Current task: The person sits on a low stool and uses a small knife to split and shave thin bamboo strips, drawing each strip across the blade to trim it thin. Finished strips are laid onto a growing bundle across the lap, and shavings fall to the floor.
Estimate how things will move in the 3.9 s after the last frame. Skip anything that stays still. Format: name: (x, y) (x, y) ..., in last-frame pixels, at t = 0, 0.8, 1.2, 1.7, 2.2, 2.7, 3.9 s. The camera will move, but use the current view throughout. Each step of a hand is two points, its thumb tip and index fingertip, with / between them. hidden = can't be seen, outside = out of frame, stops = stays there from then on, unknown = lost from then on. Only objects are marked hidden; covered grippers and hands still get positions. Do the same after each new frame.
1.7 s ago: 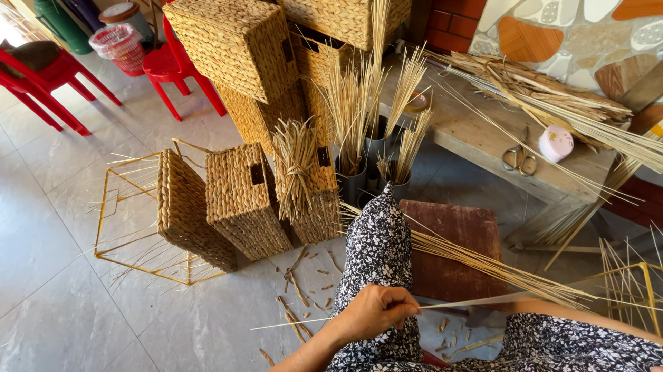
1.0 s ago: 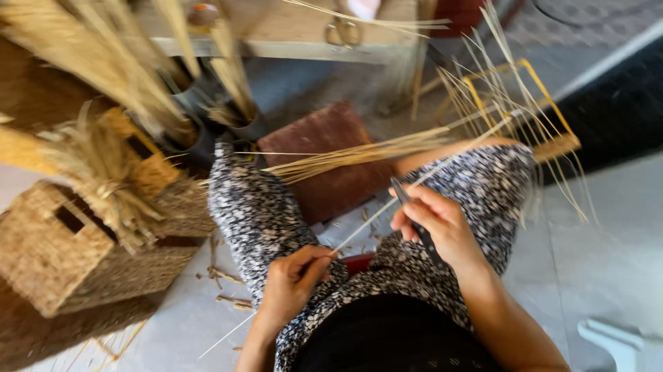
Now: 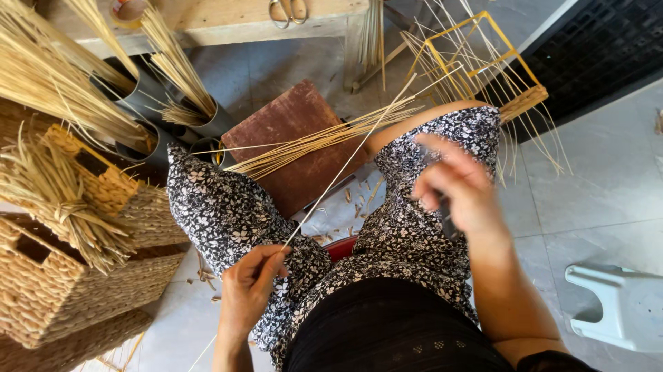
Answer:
small black-handled knife: (441, 198) (454, 174) (440, 195) (366, 213) (405, 191) (484, 158) (456, 167)
thin bamboo strip: (308, 216) (328, 232) (320, 201) (371, 170) (359, 188) (341, 212) (326, 214)
left hand: (278, 257)/(285, 249) (290, 265)/(297, 256) (289, 244)/(296, 237) (307, 235)/(310, 233) (304, 243)/(306, 242) (281, 255)/(284, 252) (261, 263)/(265, 255)
right hand: (432, 174)/(418, 145) (453, 152)/(442, 134) (429, 176)/(416, 151) (355, 210)/(338, 197) (396, 172)/(381, 158) (487, 134)/(482, 113) (452, 144)/(444, 127)

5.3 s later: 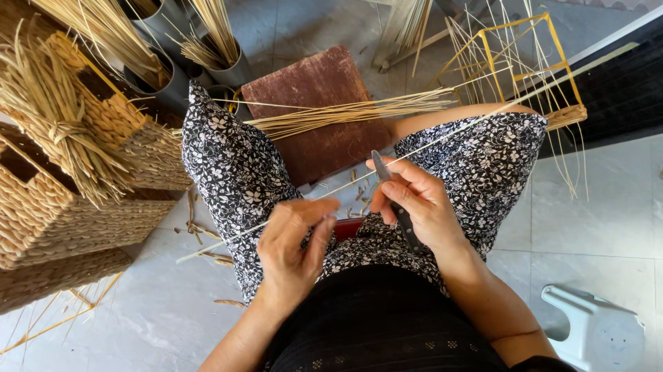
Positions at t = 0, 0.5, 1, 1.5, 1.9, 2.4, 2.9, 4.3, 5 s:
small black-handled knife: (395, 200) (368, 202) (456, 178) (532, 164) (366, 208) (447, 182) (499, 180) (515, 171) (356, 201)
thin bamboo strip: (399, 158) (374, 170) (350, 194) (325, 189) (363, 182) (344, 195) (320, 181) (326, 175) (363, 169)
left hand: (330, 215)/(330, 205) (326, 215)/(330, 211) (301, 227)/(307, 222) (285, 224)/(292, 219) (310, 223)/(316, 220) (297, 226)/(303, 222) (292, 215)/(298, 212) (296, 205)/(299, 196) (325, 195)/(325, 188)
right hand: (384, 185)/(371, 164) (364, 198)/(349, 182) (458, 155)/(446, 134) (543, 139)/(543, 114) (368, 204)/(353, 176) (446, 160)/(433, 142) (496, 155)/(493, 127) (522, 144)/(523, 123) (357, 205)/(340, 172)

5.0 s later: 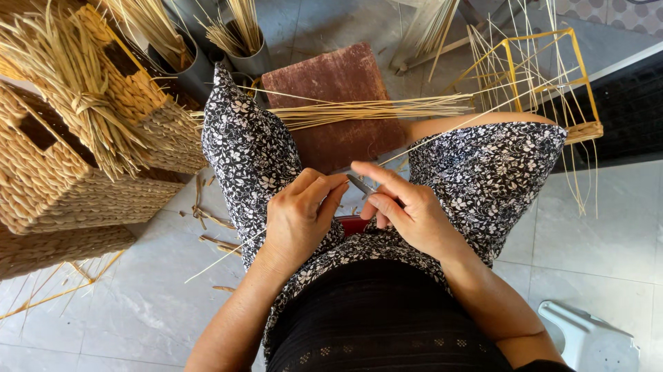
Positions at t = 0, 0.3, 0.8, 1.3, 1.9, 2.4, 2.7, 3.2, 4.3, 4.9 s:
small black-handled knife: (371, 195) (415, 173) (461, 175) (440, 164) (458, 183) (436, 166) (527, 164) (391, 183) (526, 176) (416, 193)
thin bamboo strip: (381, 164) (389, 159) (380, 159) (373, 167) (367, 169) (357, 175) (353, 170) (372, 168) (351, 169) (389, 171)
left hand: (342, 186)/(343, 179) (337, 187)/(337, 182) (325, 191)/(326, 182) (327, 194)/(327, 187) (324, 192)/(324, 183) (325, 193)/(325, 183) (319, 190)/(318, 182) (330, 196)/(330, 189) (315, 198)/(317, 189) (333, 206)/(338, 202)
right hand: (372, 200)/(358, 165) (416, 176)/(411, 146) (463, 176)/(484, 125) (438, 167)/(436, 133) (463, 182)/(477, 128) (437, 169)/(428, 138) (535, 139)/(559, 103) (392, 187)/(382, 160) (533, 149)/(538, 123) (411, 177)/(398, 160)

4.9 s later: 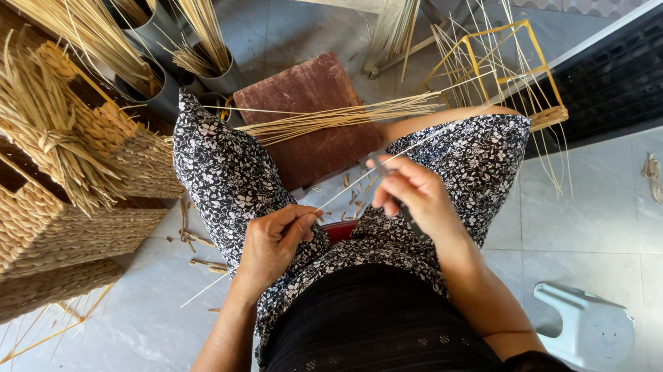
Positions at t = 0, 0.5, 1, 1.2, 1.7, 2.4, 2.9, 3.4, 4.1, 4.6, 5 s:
small black-handled knife: (394, 194) (492, 162) (364, 204) (412, 191) (409, 189) (430, 154) (456, 54) outside outside outside outside
thin bamboo strip: (365, 176) (341, 191) (358, 191) (409, 151) (401, 149) (330, 176) (327, 37) outside outside hidden hidden
left hand: (313, 216)/(318, 212) (296, 217)/(301, 214) (327, 212)/(332, 204) (313, 209)/(319, 203) (306, 212)/(312, 206) (300, 189)/(304, 182) (304, 108)/(307, 89) (335, 127)/(328, 124) (338, 131)/(332, 121) (341, 135)/(333, 125) (342, 136)/(334, 124)
right hand: (387, 179)/(373, 164) (500, 137)/(503, 114) (370, 204)/(354, 182) (401, 172)/(388, 154) (403, 168)/(391, 151) (423, 154)/(424, 135) (442, 59)/(447, 58) outside outside outside outside

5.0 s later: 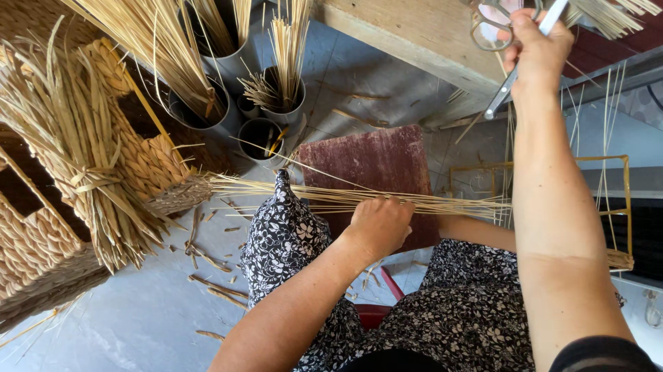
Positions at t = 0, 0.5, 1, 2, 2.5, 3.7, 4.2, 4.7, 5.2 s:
small black-handled knife: (525, 58) (516, 85) (292, 114) (442, 233) (415, 295) (418, 294) (421, 302) (414, 338) (478, 331)
thin bamboo strip: (340, 179) (340, 179) (340, 179) (340, 179) (361, 191) (352, 180) (309, 303) outside outside
metal scissors: (493, 21) (465, 51) (282, 122) hidden hidden hidden hidden hidden hidden
left hand: (409, 232)/(403, 215) (412, 237)/(404, 223) (406, 237)/(406, 234) (378, 218)/(372, 214) (364, 169)/(366, 166) (330, 151)/(333, 147) (276, 264)/(276, 254) (351, 365)/(353, 350) (355, 358)/(361, 349)
right hand: outside/(512, 2) (500, 50)/(496, 54) (286, 120)/(292, 121) (424, 207)/(412, 207) (415, 295)/(398, 286) (415, 285)/(399, 276) (417, 301)/(403, 288) (410, 351)/(400, 316) (474, 328)/(469, 303)

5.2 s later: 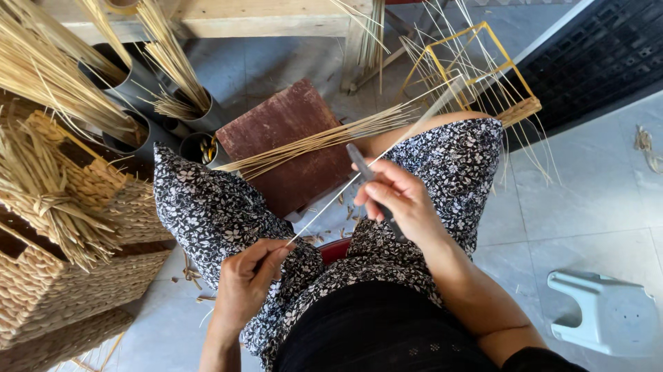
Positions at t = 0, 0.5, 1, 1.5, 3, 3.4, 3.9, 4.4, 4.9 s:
small black-handled knife: (374, 188) (436, 166) (419, 197) (374, 199) (377, 177) (445, 166) (327, 219) (384, 177) (471, 164)
thin bamboo strip: (331, 203) (324, 215) (316, 185) (339, 197) (342, 196) (329, 205) (337, 193) (340, 196) (284, 208)
left hand: (285, 251)/(290, 245) (270, 261)/(278, 256) (274, 240)/(282, 237) (289, 245)/(296, 243) (282, 247)/(289, 243) (261, 247)/(267, 244) (283, 237)/(289, 234) (278, 247)/(284, 243) (257, 242)/(264, 237)
right hand: (368, 187)/(356, 169) (435, 155)/(429, 132) (416, 179)/(404, 148) (372, 193)/(359, 171) (381, 183)/(368, 175) (448, 149)/(441, 131) (345, 220)/(326, 201) (387, 179)/(372, 168) (471, 146)/(467, 128)

